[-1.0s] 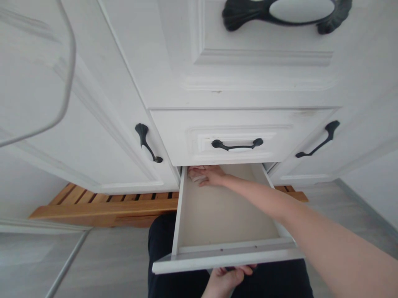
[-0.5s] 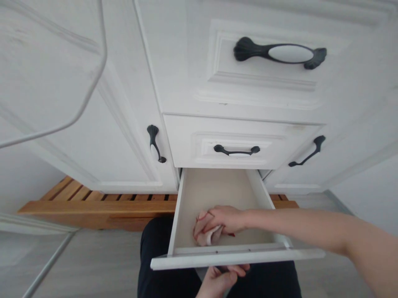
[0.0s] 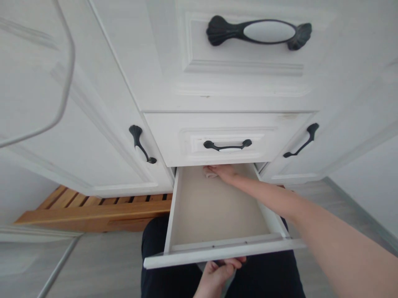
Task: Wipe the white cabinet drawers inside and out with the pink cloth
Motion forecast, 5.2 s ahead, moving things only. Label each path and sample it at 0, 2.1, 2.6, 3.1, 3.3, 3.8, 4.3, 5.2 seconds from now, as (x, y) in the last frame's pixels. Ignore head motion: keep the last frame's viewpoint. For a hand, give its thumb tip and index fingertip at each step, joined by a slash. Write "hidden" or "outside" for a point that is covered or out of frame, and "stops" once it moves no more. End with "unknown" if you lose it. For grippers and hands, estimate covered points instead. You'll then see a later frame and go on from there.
pink cloth: (210, 173) hidden (164, 245) (188, 222) (191, 235) (258, 226) (226, 235) (311, 239)

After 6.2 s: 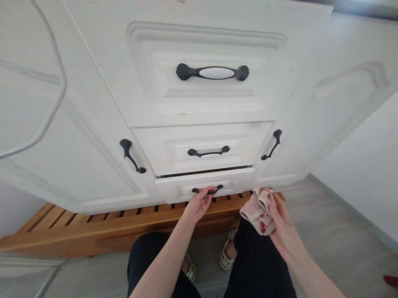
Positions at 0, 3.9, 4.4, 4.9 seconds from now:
pink cloth: (259, 211) hidden (231, 185) (247, 199)
left hand: (209, 188)/(211, 188) (199, 249)/(201, 252) stops

